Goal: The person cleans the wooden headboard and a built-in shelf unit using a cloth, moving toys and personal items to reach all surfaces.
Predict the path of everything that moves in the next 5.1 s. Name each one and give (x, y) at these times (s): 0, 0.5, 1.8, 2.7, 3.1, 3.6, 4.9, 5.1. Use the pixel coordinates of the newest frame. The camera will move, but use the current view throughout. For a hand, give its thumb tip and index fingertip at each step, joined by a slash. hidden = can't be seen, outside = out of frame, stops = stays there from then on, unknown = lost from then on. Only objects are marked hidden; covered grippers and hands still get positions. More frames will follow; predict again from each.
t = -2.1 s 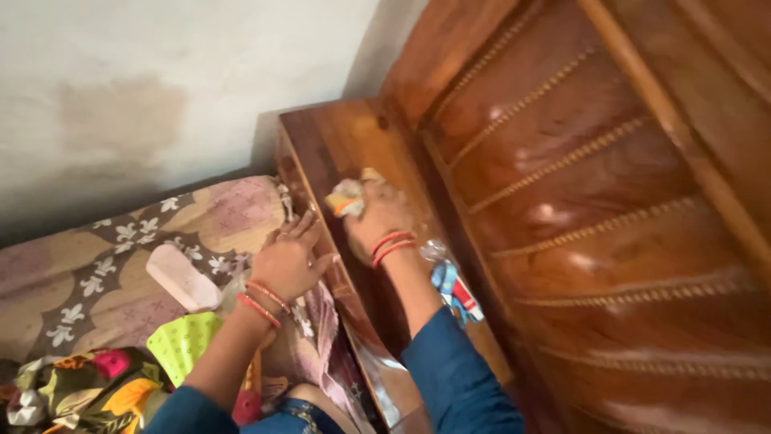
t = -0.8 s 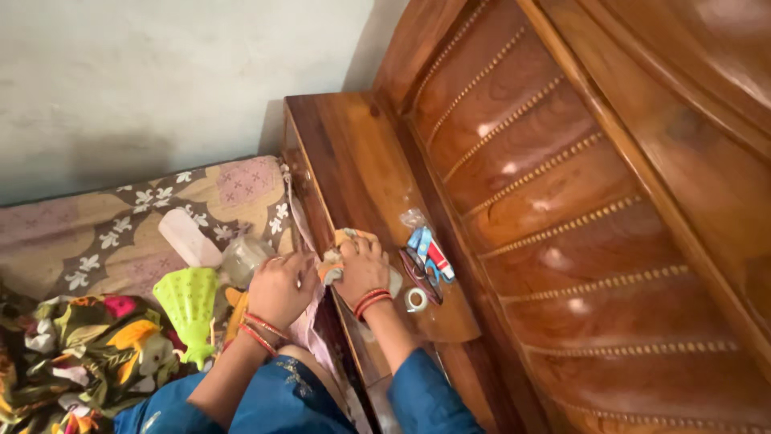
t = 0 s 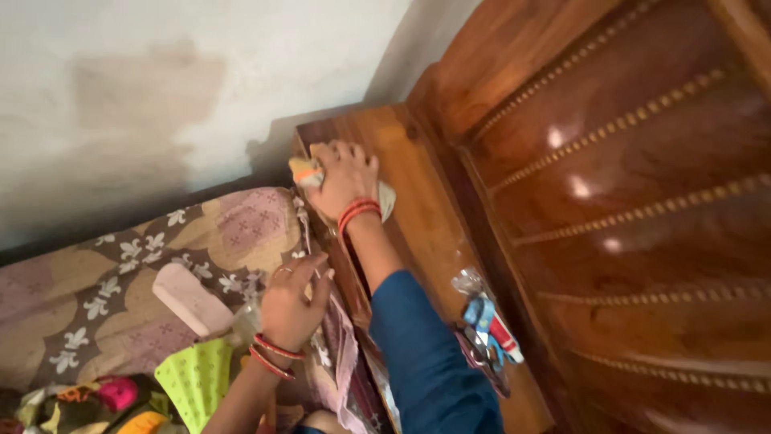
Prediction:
beige and orange cloth: (325, 176) (353, 181) (349, 188) (405, 182) (414, 228) (409, 317) stops
dark-framed eyeglasses: (484, 362) (484, 362) (484, 362) hidden hidden hidden (476, 300) (455, 217)
left hand: (324, 275)/(323, 256) (305, 310)/(303, 293) (339, 277)/(327, 244) (342, 320)/(335, 270) (346, 372)/(339, 325) (379, 417)/(360, 364) (443, 371)/(425, 286) (445, 369)/(425, 288)
right hand: (312, 183)/(316, 152) (340, 185)/(347, 155) (331, 190)/(341, 164) (387, 183)/(424, 151) (403, 219)/(425, 209) (404, 310)/(423, 261) (458, 278)/(473, 267) (440, 198)/(455, 191)

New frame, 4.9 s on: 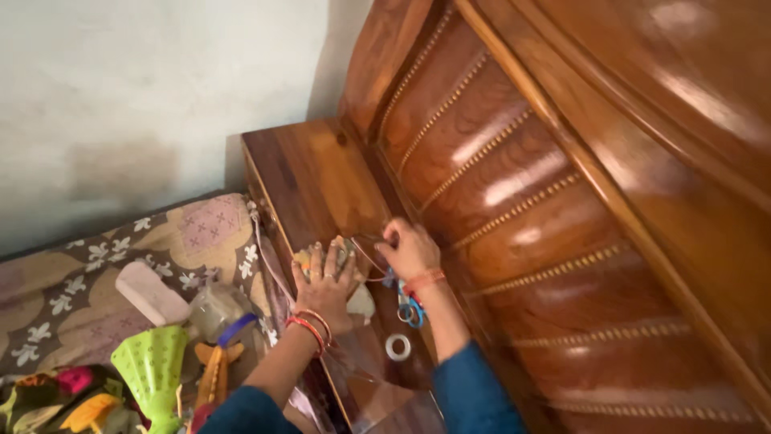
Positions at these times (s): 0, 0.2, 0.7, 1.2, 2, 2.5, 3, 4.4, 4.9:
dark-framed eyeglasses: (379, 251) (360, 188) (354, 175) (336, 257) (353, 302) (337, 334) (325, 316) (356, 156) (356, 156)
left hand: (366, 323)/(350, 253) (367, 320)/(350, 255) (359, 324)/(346, 255) (343, 289)/(303, 265) (351, 374)/(322, 331) (331, 316)/(338, 314) (307, 290)/(318, 305) (353, 305)/(326, 255) (358, 335)/(336, 287)
right hand: (377, 246)/(390, 237) (360, 182)/(371, 176) (361, 176)/(372, 175) (354, 268)/(357, 252) (353, 319)/(353, 300) (335, 351)/(340, 318) (350, 356)/(360, 330) (425, 283)/(427, 270) (403, 300)/(416, 291)

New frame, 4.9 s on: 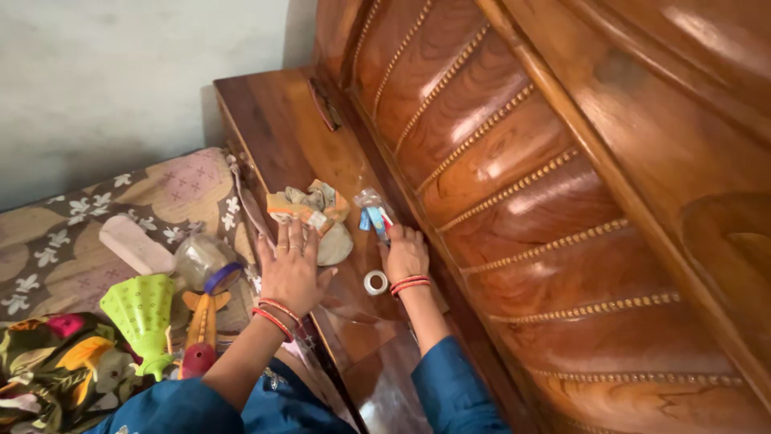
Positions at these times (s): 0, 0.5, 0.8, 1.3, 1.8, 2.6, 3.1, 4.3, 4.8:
red tube with small blue item: (382, 222) (397, 198) (343, 163) (313, 98) (318, 103) stops
blue-handled scissors: (389, 245) (389, 245) (389, 245) (389, 245) (389, 245) (404, 227) (410, 249) (393, 233) (298, 120)
left hand: (333, 271)/(310, 225) (330, 271)/(311, 229) (319, 257)/(302, 221) (290, 232)/(277, 201) (327, 261)/(317, 226) (368, 312)/(359, 280) (364, 307)/(354, 273) (345, 292)/(337, 260) (298, 271)/(289, 240)
right hand: (380, 244)/(393, 235) (398, 218)/(411, 216) (348, 179)/(358, 176) (317, 117)/(320, 116) (390, 211)/(391, 201) (393, 243)/(404, 231) (400, 268)/(414, 255) (396, 248)/(411, 246) (299, 145)/(314, 141)

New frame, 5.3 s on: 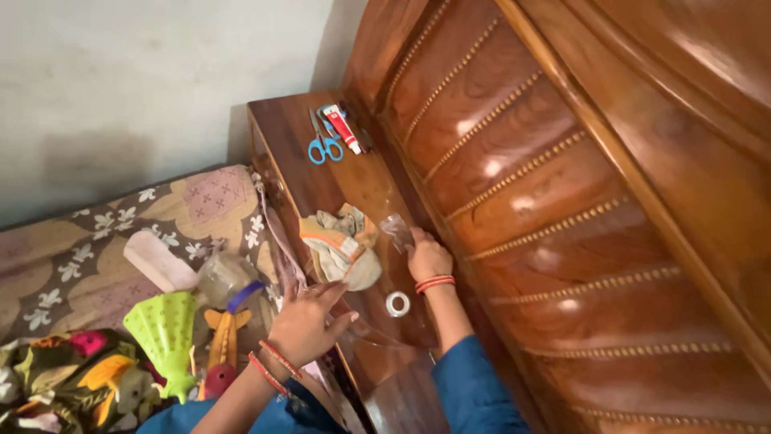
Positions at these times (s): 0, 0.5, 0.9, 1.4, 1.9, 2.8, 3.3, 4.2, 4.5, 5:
beige and orange cloth: (341, 246) (341, 246) (341, 246) (341, 246) (341, 246) (341, 246) (341, 246) (315, 219) (367, 279) (424, 333)
small clear plastic bag: (396, 230) (421, 238) (410, 238) (328, 148) (290, 130) stops
white tape roll: (398, 304) (398, 304) (398, 304) (395, 306) (392, 309) (351, 233) (285, 132) stops
left hand: (352, 317)/(344, 282) (371, 337)/(360, 298) (360, 326)/(352, 289) (312, 306)/(306, 271) (350, 333)/(344, 297) (324, 316)/(323, 284) (288, 298)/(287, 269) (312, 309)/(309, 282) (339, 311)/(340, 283) (342, 323)/(329, 276)
right hand: (409, 246)/(414, 231) (427, 259)/(429, 244) (421, 253)/(429, 238) (342, 158)/(355, 150) (386, 320)/(393, 306) (352, 242)/(352, 231) (297, 203)/(297, 183) (303, 230)/(306, 202) (360, 291)/(361, 263) (422, 337)/(424, 307)

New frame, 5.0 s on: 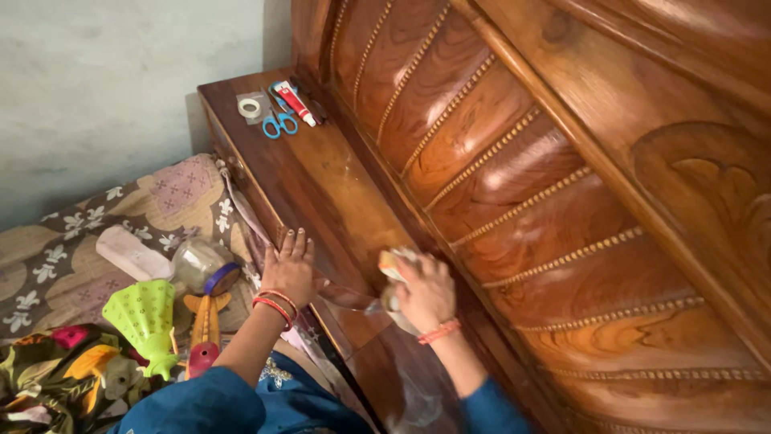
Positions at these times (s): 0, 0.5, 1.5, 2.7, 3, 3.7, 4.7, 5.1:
beige and orange cloth: (402, 280) (312, 152) (420, 318) (377, 252) (432, 321) (295, 162) (438, 312) (344, 240)
left hand: (325, 281)/(308, 239) (308, 258)/(304, 232) (321, 284)/(302, 236) (324, 278)/(305, 236) (319, 275)/(300, 238) (283, 246)/(267, 220) (333, 303)/(320, 271) (320, 295)/(310, 265)
right hand: (402, 285)/(401, 257) (301, 159)/(303, 136) (418, 313)/(422, 292) (367, 255)/(373, 236) (428, 318)/(431, 291) (283, 172)/(282, 147) (433, 309)/(440, 285) (321, 243)/(321, 214)

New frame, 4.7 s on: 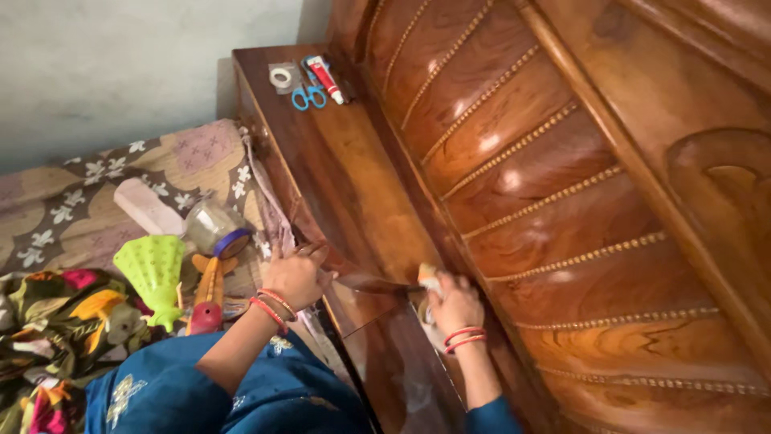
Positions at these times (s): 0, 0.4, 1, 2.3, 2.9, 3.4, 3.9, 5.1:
beige and orange cloth: (435, 297) (351, 218) (350, 153) (365, 240) (281, 145) (274, 131) (314, 225) (296, 172)
left hand: (333, 275)/(324, 244) (321, 267)/(314, 237) (308, 258)/(300, 235) (291, 278)/(283, 252) (263, 244)/(257, 222) (233, 245)/(229, 226) (286, 275)/(278, 253) (291, 268)/(285, 249)
right hand: (430, 294)/(439, 272) (327, 217)/(330, 189) (334, 146)/(342, 133) (340, 264)/(342, 220) (262, 161)/(245, 135) (246, 149)/(246, 120) (300, 241)/(293, 224) (285, 181)/(292, 148)

